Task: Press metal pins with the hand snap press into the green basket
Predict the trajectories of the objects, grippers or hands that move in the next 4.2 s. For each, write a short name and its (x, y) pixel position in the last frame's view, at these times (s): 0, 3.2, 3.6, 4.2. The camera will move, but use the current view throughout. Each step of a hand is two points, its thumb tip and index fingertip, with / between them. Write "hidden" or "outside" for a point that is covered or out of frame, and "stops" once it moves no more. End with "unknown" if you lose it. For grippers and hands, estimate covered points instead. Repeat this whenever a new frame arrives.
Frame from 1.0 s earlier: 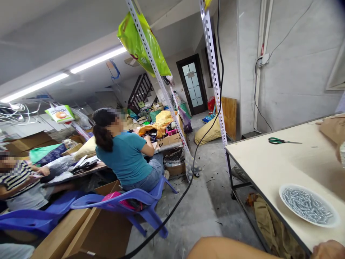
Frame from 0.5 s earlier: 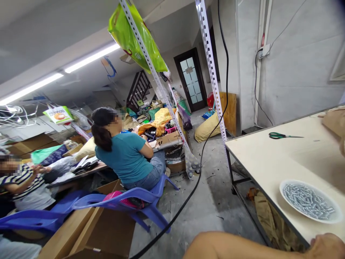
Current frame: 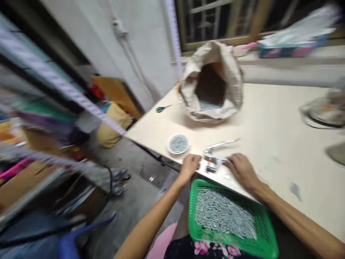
silver hand snap press: (217, 160) hidden (220, 155) (224, 153)

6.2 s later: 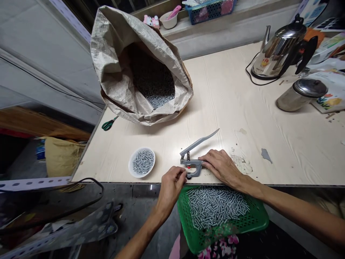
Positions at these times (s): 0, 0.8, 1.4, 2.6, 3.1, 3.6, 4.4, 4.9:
silver hand snap press: (195, 163) (194, 164) (195, 166) (212, 160) (200, 166) (184, 173) (194, 163) (190, 164)
left hand: (188, 171)/(188, 173) (190, 172)/(189, 177) (190, 175)/(190, 178) (216, 169)/(211, 155) unknown

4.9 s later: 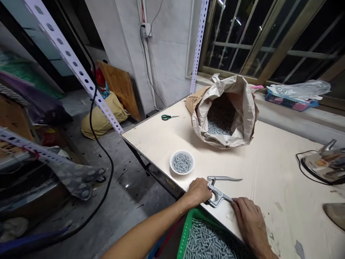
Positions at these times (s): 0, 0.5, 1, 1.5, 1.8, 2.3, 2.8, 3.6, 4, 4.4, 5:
silver hand snap press: (218, 192) (220, 191) (220, 187) (223, 188) (223, 189) (221, 184) (225, 189) stops
left hand: (209, 194)/(207, 193) (211, 190)/(209, 193) (211, 186)/(208, 190) (212, 186)/(208, 191) (212, 189)/(209, 195) (242, 223)/(242, 203) (216, 189)/(216, 186) (184, 157)/(184, 158) (186, 156)/(185, 159) (221, 186)/(215, 187) (216, 191)/(211, 193)
right hand: (234, 204)/(233, 201) (237, 204)/(234, 203) (237, 201)/(234, 200) (241, 187)/(238, 178) (237, 178)/(233, 170) (237, 175)/(231, 175) (233, 197)/(232, 189) (234, 197)/(228, 193) (235, 196)/(230, 196) (236, 192)/(233, 198) (234, 195)/(232, 198)

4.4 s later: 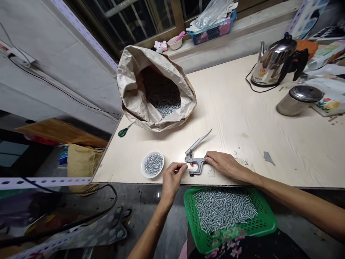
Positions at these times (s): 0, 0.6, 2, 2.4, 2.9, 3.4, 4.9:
silver hand snap press: (197, 160) (197, 161) (197, 165) (197, 165) (207, 161) (205, 156) (199, 154)
small metal pin: (187, 165) (191, 167) (192, 176) (192, 176) hidden hidden hidden
left hand: (188, 165)/(187, 167) (192, 168)/(191, 171) (192, 174)/(191, 177) (193, 174)/(191, 178) (208, 168)/(207, 151) (206, 160)/(204, 154) (157, 159)/(158, 161)
right hand: (205, 157)/(208, 162) (206, 160)/(207, 162) (206, 166)/(202, 151) (210, 169)/(201, 149) (212, 170)/(204, 152) (209, 159)/(209, 156) (208, 153)/(207, 155)

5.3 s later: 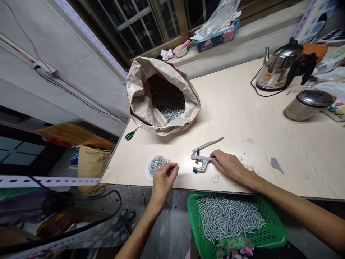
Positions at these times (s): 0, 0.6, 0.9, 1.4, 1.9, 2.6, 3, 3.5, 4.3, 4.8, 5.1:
silver hand snap press: (203, 158) (204, 159) (204, 159) (204, 161) (205, 162) (211, 161) (213, 159) (200, 161) stops
small metal pin: (178, 165) (197, 165) (196, 165) (197, 169) (198, 170) hidden hidden hidden hidden hidden hidden
left hand: (177, 166)/(177, 165) (197, 165)/(196, 165) (197, 165)/(196, 165) (198, 167)/(197, 172) (200, 169)/(198, 172) (211, 169)/(209, 153) (214, 163)/(213, 157) (219, 171)/(221, 160) (194, 165)/(191, 169) (196, 183)/(196, 182) (163, 166)/(164, 167)
right hand: (212, 158)/(212, 159) (213, 160)/(213, 162) (213, 160)/(214, 162) (212, 161)/(214, 163) (213, 167)/(209, 149) (214, 167)/(208, 150) (219, 162)/(219, 157) (218, 153)/(218, 151) (220, 142)/(218, 146) stops

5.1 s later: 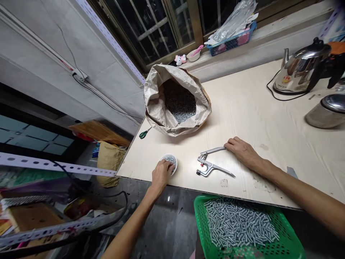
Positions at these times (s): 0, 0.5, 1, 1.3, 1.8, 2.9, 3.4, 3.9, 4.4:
left hand: (171, 164)/(172, 165) (171, 164)/(172, 165) (190, 166)/(193, 166) (192, 165)/(194, 166) (193, 164)/(194, 166) (202, 172)/(198, 173) (204, 175)/(197, 175) (205, 176)/(197, 177) (204, 175)/(196, 178)
right hand: (231, 146)/(228, 151) (230, 147)/(227, 151) (211, 168)/(213, 165) (213, 165)/(214, 166) (212, 165)/(215, 167) (211, 166)/(214, 168) (210, 169)/(213, 168) (218, 173)/(213, 150) (218, 171)/(215, 155)

